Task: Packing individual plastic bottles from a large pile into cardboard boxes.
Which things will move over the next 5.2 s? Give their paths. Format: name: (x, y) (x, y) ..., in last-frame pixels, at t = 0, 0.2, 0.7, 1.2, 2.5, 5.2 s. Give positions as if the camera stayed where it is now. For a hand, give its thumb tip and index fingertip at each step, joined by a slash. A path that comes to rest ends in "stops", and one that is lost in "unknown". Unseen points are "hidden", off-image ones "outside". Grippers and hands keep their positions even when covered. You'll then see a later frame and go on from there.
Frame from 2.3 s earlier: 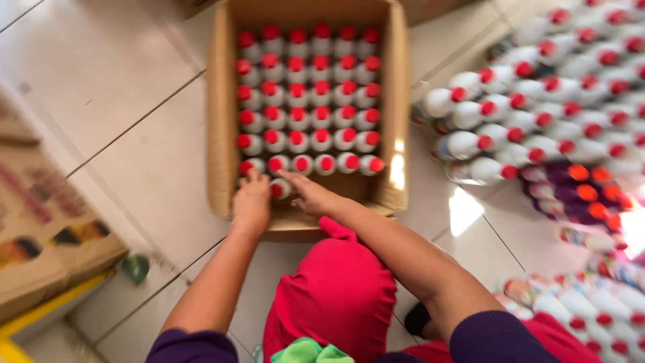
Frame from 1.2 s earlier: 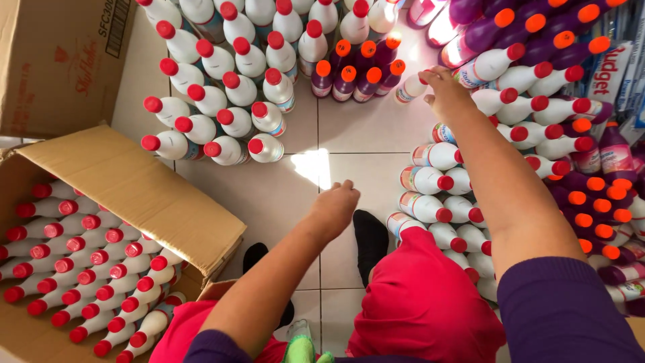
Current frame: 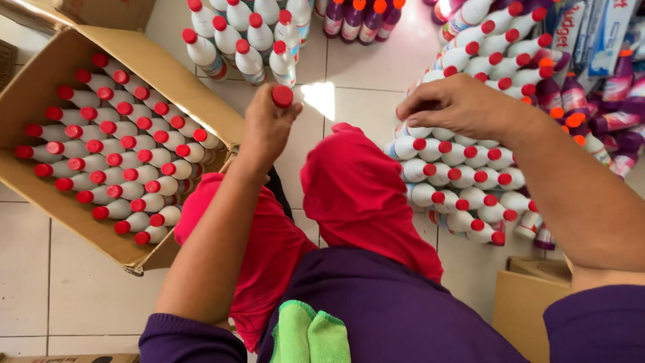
white bottle with red cap: (281, 99) (258, 93) (180, 114) (200, 117) (19, 273) (67, 256)
left hand: (300, 105)/(284, 96) (277, 99)/(257, 84) (185, 104)/(164, 91) (205, 106)/(186, 96) outside (86, 244)/(54, 242)
right hand: (409, 123)/(400, 116) (461, 151)/(456, 148) (501, 185)/(496, 182) (405, 226)/(393, 229) unknown

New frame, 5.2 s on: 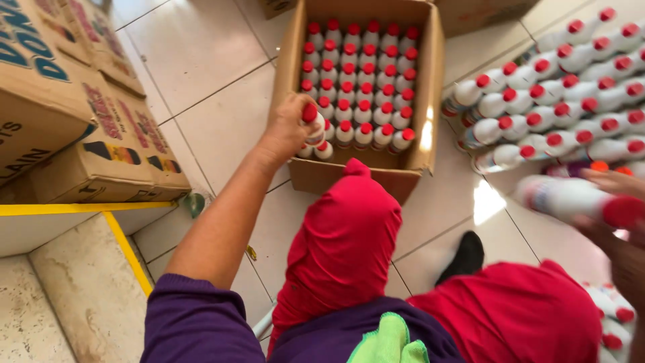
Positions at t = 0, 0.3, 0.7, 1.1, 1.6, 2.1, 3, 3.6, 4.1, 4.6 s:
white bottle with red cap: (313, 123) (317, 146) (344, 159) (334, 169) (329, 178) stops
white bottle with red cap: (574, 200) (381, 146) (360, 169) (353, 171) (348, 170) stops
left hand: (317, 126)/(312, 106) (306, 142)/(304, 124) (331, 155)/(336, 143) (330, 165)/(337, 155) (296, 129)/(274, 95) (282, 147)/(276, 144) (289, 172)/(279, 173) (270, 125)/(263, 126) (250, 136)/(241, 136) (257, 168)/(248, 170)
right hand: (582, 216)/(602, 187) (385, 153)/(377, 129) (361, 168)/(350, 151) (353, 173)/(345, 154) (397, 159)/(409, 134) (400, 186)/(417, 162) (422, 162)/(430, 144) (416, 160)/(443, 158) (421, 154)/(438, 138) (363, 161)/(382, 141)

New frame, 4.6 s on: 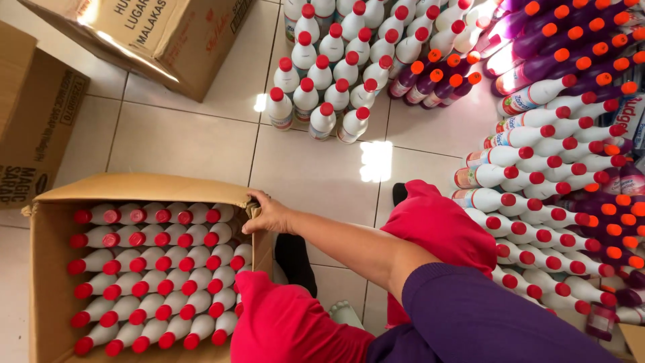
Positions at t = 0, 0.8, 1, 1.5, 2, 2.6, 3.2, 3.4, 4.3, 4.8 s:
cardboard box of red-capped bottles: (146, 272) (146, 272) (146, 272) (146, 272) (146, 272) (146, 272) (146, 272) (146, 272) (146, 272) (108, 283)
left hand: (176, 316)/(173, 321) (219, 334)/(233, 324) (216, 339)/(214, 332) outside/(194, 354) outside outside outside outside outside (145, 360)/outside
right hand: (245, 231)/(246, 193) (242, 226)/(271, 185) (243, 239)/(247, 196) (214, 277)/(210, 223) (253, 301)/(228, 257) (253, 285)/(212, 259) (218, 302)/(187, 278) (197, 293)/(155, 254) (205, 291)/(178, 282) (208, 290)/(174, 280)

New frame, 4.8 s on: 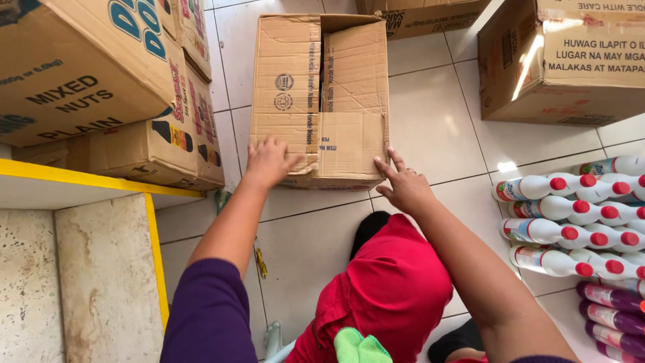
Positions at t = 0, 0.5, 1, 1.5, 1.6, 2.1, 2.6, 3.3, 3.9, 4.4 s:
cardboard box of red-capped bottles: (321, 101) (316, 136) (326, 145) (344, 153) (342, 152) (324, 145) (305, 136) (324, 141) (311, 99) (298, 62)
left hand: (304, 156)/(284, 153) (276, 67)/(249, 50) (278, 60)/(249, 18) (282, 45)/(266, 48) (272, 47)/(260, 46) (256, 52)/(242, 53) (219, 42)/(208, 28) (281, 221)/(254, 231) (279, 165)/(287, 164) (264, 105)/(269, 112)
right hand: (378, 190)/(378, 161) (381, 217)/(379, 190) (393, 213)/(394, 187) (354, 165)/(351, 124) (322, 142)/(313, 108) (321, 163)/(302, 148) (324, 172)/(302, 144) (381, 201)/(392, 197) (367, 150)/(372, 137) (361, 118)/(383, 90)

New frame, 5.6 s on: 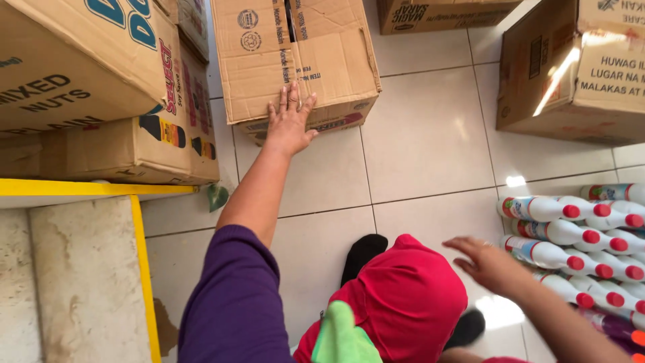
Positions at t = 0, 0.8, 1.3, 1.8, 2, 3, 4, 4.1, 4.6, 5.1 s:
cardboard box of red-capped bottles: (294, 61) (267, 66) (299, 65) (288, 58) (283, 51) stops
cardboard box printed HANDLE WITH CARE: (577, 71) (577, 71) (577, 71) (577, 71) (577, 71) outside outside outside (552, 78) (487, 106)
left hand: (324, 135)/(317, 94) (249, 13)/outside (267, 45)/(253, 24) (333, 51)/(314, 23) (393, 118)/(392, 80) (377, 125)/(388, 101) (556, 109)/(565, 80) (548, 140)/(563, 107) (514, 76)/(500, 38) (451, 111)/(451, 81)
right hand: (455, 263)/(441, 243) (456, 155)/(442, 141) (339, 141)/(324, 105) (387, 146)/(375, 118) (513, 109)/(518, 84) (555, 137)/(556, 129) (553, 163)/(567, 132) (556, 151)/(575, 123) (537, 140)/(558, 141) (467, 200)/(465, 185)

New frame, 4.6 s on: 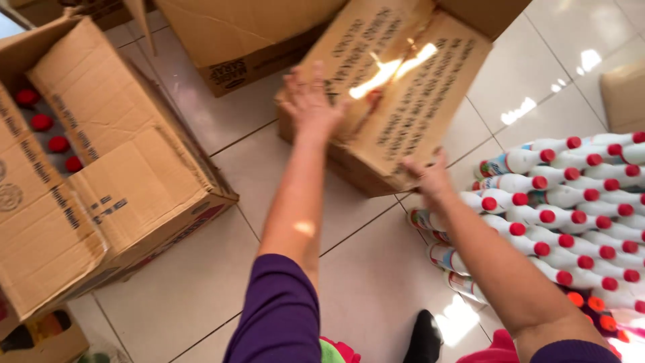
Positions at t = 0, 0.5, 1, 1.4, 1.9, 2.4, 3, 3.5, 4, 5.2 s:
cardboard box printed HANDLE WITH CARE: (388, 91) (333, 151) (328, 141) (328, 141) (293, 209) (326, 257) (337, 256) (313, 242) (294, 258) (299, 228)
left hand: (349, 102)/(315, 64) (296, 172)/(279, 139) (281, 309)/(271, 294) (285, 320)/(277, 313) (282, 326)/(274, 324) (255, 330)/(244, 298) (249, 304)/(237, 250) (150, 238)/(142, 222) (215, 141)/(207, 133) unknown
right hand: (404, 160)/(431, 145) (349, 268)/(351, 237) (536, 311)/(522, 281) (372, 284)/(363, 261) (316, 280)/(305, 239) outside (421, 327)/(440, 309) (431, 285)/(427, 255) (430, 332)/(429, 299) (415, 335)/(422, 301)

